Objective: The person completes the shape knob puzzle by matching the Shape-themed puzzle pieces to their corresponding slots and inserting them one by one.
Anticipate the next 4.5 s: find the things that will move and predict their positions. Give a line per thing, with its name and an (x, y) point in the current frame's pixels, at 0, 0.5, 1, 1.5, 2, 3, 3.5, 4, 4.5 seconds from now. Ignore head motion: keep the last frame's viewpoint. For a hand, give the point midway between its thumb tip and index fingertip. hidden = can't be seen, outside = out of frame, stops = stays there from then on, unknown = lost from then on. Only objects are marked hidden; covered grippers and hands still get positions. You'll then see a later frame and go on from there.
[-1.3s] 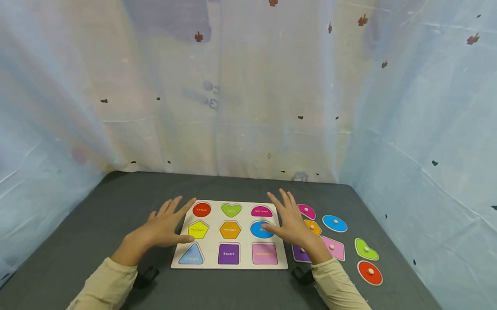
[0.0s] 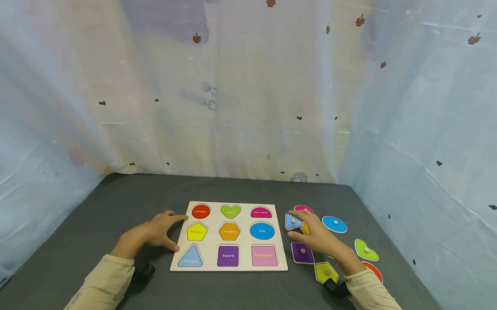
red circle knob puzzle piece: (374, 270) (374, 270) (374, 270) (374, 270) (374, 270) (370, 274) (370, 273) (360, 265) (342, 255)
right hand: (285, 223) (304, 229) (328, 236) (346, 245) (359, 261) (368, 272) (368, 273) (358, 263) (340, 253)

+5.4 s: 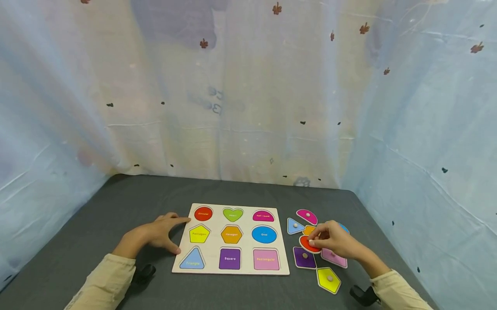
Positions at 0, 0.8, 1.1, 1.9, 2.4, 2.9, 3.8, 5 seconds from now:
red circle knob puzzle piece: (310, 244) (289, 236) (284, 235) (268, 231) (261, 227) (252, 225) (235, 224) (213, 217)
right hand: (307, 245) (286, 237) (280, 235) (264, 231) (257, 228) (247, 225) (231, 225) (208, 217)

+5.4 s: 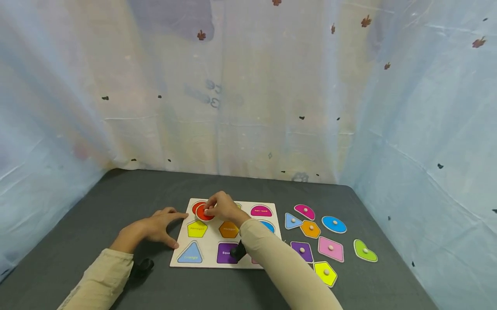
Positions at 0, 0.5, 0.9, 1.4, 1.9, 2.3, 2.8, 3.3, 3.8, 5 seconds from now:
right hand: (201, 213) (197, 208) (196, 209) (197, 209) (197, 208) (198, 210) (198, 208) (209, 200) (226, 197) (277, 208)

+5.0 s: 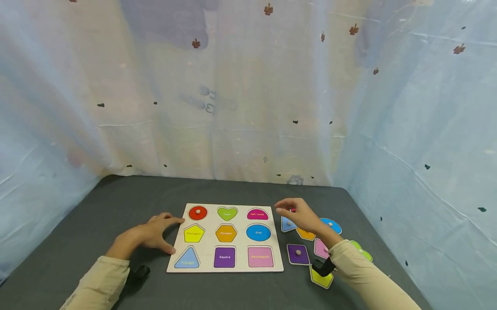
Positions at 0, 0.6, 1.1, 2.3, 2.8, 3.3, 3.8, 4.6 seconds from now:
green heart knob puzzle piece: (361, 251) (361, 251) (361, 251) (361, 251) (358, 251) (359, 252) (358, 250) (351, 241)
right hand: (273, 211) (302, 217) (327, 226) (358, 253) (358, 253) (358, 254) (358, 252) (352, 241)

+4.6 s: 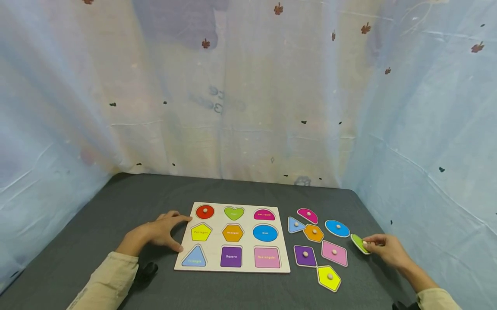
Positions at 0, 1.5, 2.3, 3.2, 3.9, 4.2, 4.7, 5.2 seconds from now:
green heart knob puzzle piece: (360, 245) (330, 228) (311, 223) (288, 221) (273, 216) (269, 216) (261, 214) (254, 212)
right hand: (361, 245) (329, 228) (311, 222) (287, 221) (273, 217) (269, 216) (260, 214) (252, 212)

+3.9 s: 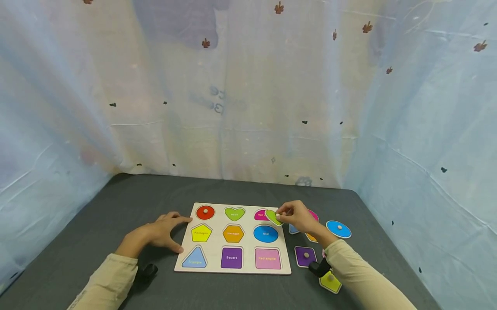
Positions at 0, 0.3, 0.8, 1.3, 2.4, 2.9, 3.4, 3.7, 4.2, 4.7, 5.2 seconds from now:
green heart knob puzzle piece: (274, 217) (269, 217) (261, 215) (254, 213) (238, 212) (234, 212) stops
right hand: (274, 218) (269, 217) (261, 215) (253, 213) (237, 212) (233, 212) stops

